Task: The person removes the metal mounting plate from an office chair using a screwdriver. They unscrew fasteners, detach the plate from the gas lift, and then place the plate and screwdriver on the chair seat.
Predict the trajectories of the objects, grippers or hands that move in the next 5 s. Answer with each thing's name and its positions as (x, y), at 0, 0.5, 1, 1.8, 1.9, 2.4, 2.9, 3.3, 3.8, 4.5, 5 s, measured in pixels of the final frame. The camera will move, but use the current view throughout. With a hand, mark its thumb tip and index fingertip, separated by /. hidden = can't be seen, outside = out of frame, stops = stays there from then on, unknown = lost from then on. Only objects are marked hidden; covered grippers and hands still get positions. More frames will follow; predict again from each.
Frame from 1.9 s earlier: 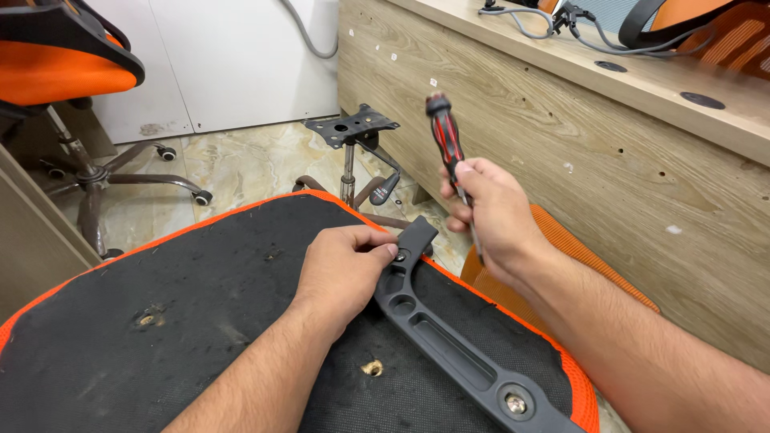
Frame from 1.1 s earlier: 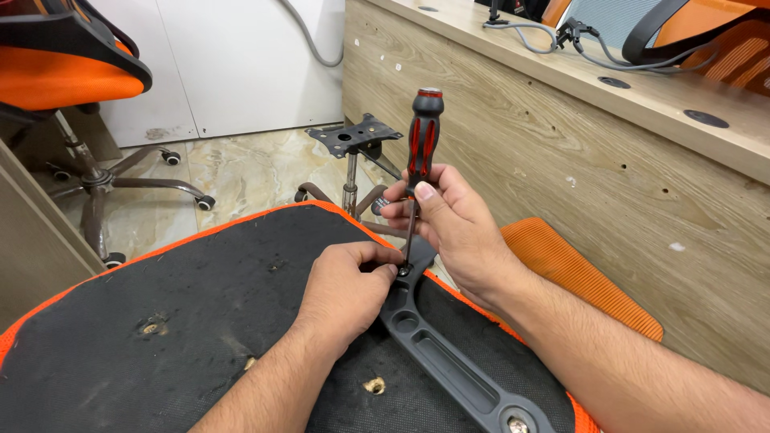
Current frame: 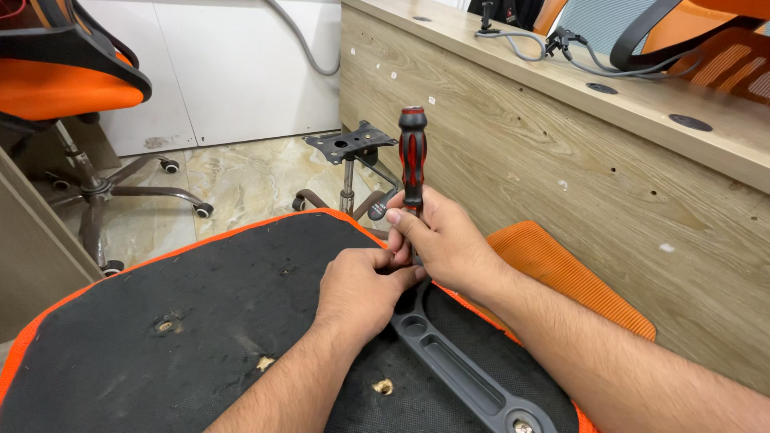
right hand: (394, 217)/(392, 216) (405, 227)/(400, 239) (397, 233)/(397, 249) (415, 210)/(399, 202) (414, 203)/(390, 197) (408, 202)/(386, 199) (408, 202)/(387, 201) (411, 202)/(414, 201) (404, 204)/(411, 203) (399, 202)/(401, 198) (405, 200)/(413, 205)

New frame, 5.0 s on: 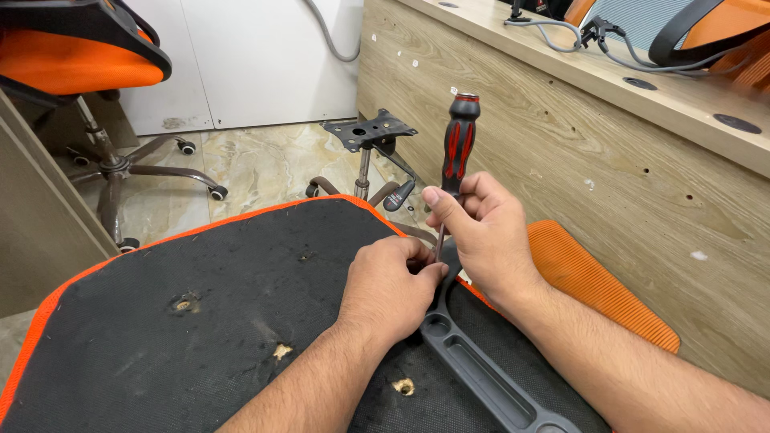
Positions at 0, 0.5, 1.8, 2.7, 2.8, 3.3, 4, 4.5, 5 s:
red and black screwdriver: (451, 180) (438, 181) (433, 177) (427, 180) (433, 179) (430, 182) (430, 176) (424, 179) (437, 176)
left hand: (444, 269)/(433, 272) (442, 272)/(428, 272) (443, 265)/(429, 267) (443, 264)/(431, 264) (442, 267)/(433, 264) (441, 270)/(433, 267) (442, 250)/(434, 254) (440, 251)/(434, 252) (438, 239)/(441, 242)
right hand: (434, 193)/(440, 199) (430, 198)/(436, 196) (438, 193)/(416, 193) (426, 201)/(419, 197) (435, 197)/(411, 186) (420, 203)/(426, 199) (432, 196)/(420, 195) (431, 198)/(416, 198) (439, 188)/(411, 177)

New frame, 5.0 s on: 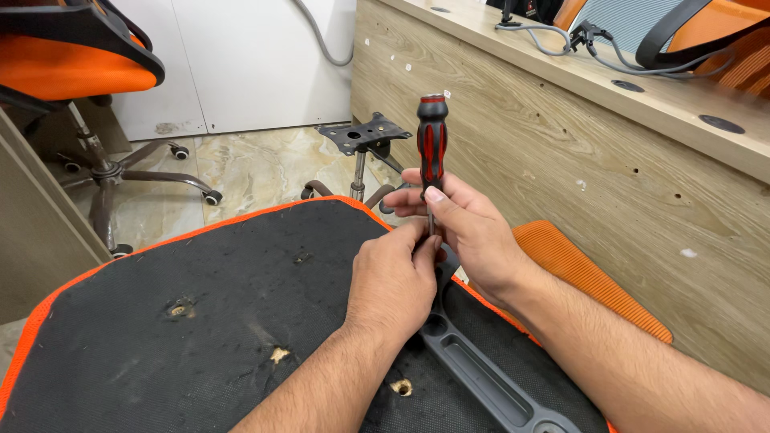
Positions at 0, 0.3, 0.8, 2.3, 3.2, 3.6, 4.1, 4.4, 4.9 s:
left hand: (433, 240)/(437, 243) (431, 241)/(436, 241) (431, 242)/(438, 239) (435, 270)/(428, 259) (433, 251)/(430, 251) (438, 252)/(428, 256) (432, 247)/(432, 255) (435, 249)/(427, 257) (438, 249)/(429, 258)
right hand: (434, 189)/(407, 179) (419, 196)/(407, 202) (435, 188)/(412, 182) (431, 198)/(431, 195) (431, 193)/(429, 188) (438, 192)/(410, 197) (442, 189)/(412, 194) (436, 190)/(413, 194) (437, 192)/(420, 194)

